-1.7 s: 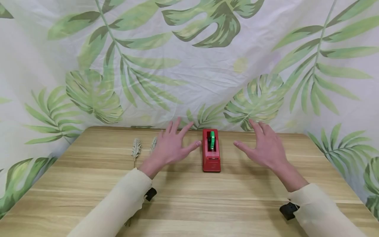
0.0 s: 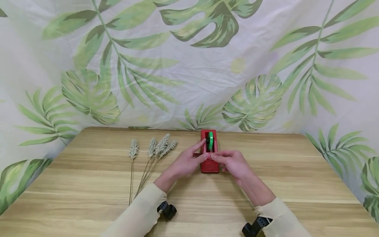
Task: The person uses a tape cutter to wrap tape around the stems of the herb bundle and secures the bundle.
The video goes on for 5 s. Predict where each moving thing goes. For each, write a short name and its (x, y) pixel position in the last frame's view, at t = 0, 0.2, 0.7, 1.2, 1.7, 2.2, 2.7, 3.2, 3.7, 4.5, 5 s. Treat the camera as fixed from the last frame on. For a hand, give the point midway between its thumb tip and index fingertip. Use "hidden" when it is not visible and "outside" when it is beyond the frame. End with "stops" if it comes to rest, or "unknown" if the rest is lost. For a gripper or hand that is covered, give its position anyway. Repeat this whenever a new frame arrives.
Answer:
right hand: (204, 154) (203, 155) (204, 154) (204, 155) (204, 155) (204, 155) (204, 157) (205, 159) (206, 161) (206, 164) (206, 166)

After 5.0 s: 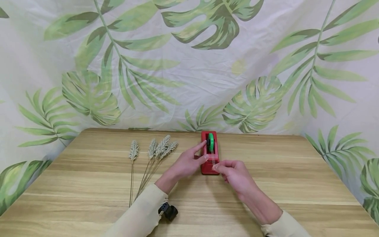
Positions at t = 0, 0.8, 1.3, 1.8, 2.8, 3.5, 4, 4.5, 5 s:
strip of clear tape: (213, 159) (213, 161) (214, 162) (214, 163) (214, 166) (213, 168) stops
right hand: (207, 167) (207, 170) (207, 172) (207, 173) (208, 177) (207, 182) (208, 184) (209, 187) (208, 190)

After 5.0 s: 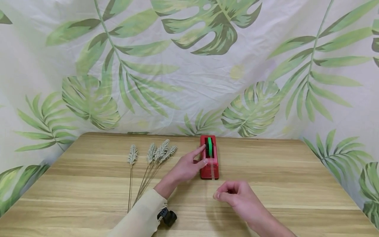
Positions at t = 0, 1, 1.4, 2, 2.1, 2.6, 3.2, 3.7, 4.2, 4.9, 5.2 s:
bundle of dried herb sprigs: (147, 169) (147, 169) (147, 169) (147, 169) (147, 169) (147, 169) (147, 169) (148, 169) (144, 167) (141, 164) (144, 160)
left hand: (200, 151) (199, 151) (199, 151) (195, 147) (188, 143) (137, 157) (129, 174) (132, 177) (133, 176) (129, 170) (129, 169)

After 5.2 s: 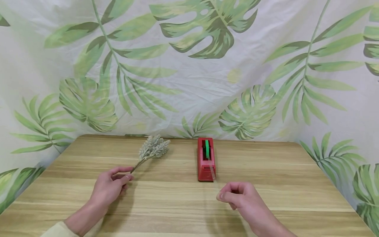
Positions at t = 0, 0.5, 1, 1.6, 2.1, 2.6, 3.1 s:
bundle of dried herb sprigs: (142, 162) (143, 160) (145, 158) (153, 165) (167, 178) (189, 177) (211, 181)
strip of clear tape: (213, 176) (213, 175) (214, 175) (216, 168) (218, 151) (213, 141) (211, 146)
left hand: (126, 171) (128, 167) (130, 165) (135, 171) (145, 180) (168, 180) (188, 181)
right hand: (212, 195) (212, 195) (212, 195) (216, 181) (219, 149) (210, 133) (206, 141)

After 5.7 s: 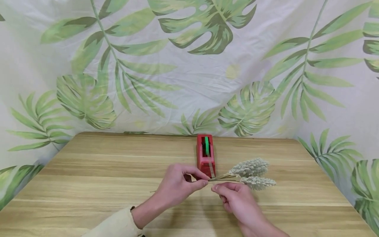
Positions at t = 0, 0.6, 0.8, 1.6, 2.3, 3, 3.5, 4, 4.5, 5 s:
right hand: (205, 186) (206, 182) (208, 184) (205, 179) (213, 169) (214, 182) (216, 181) (218, 181) (217, 185) (214, 182)

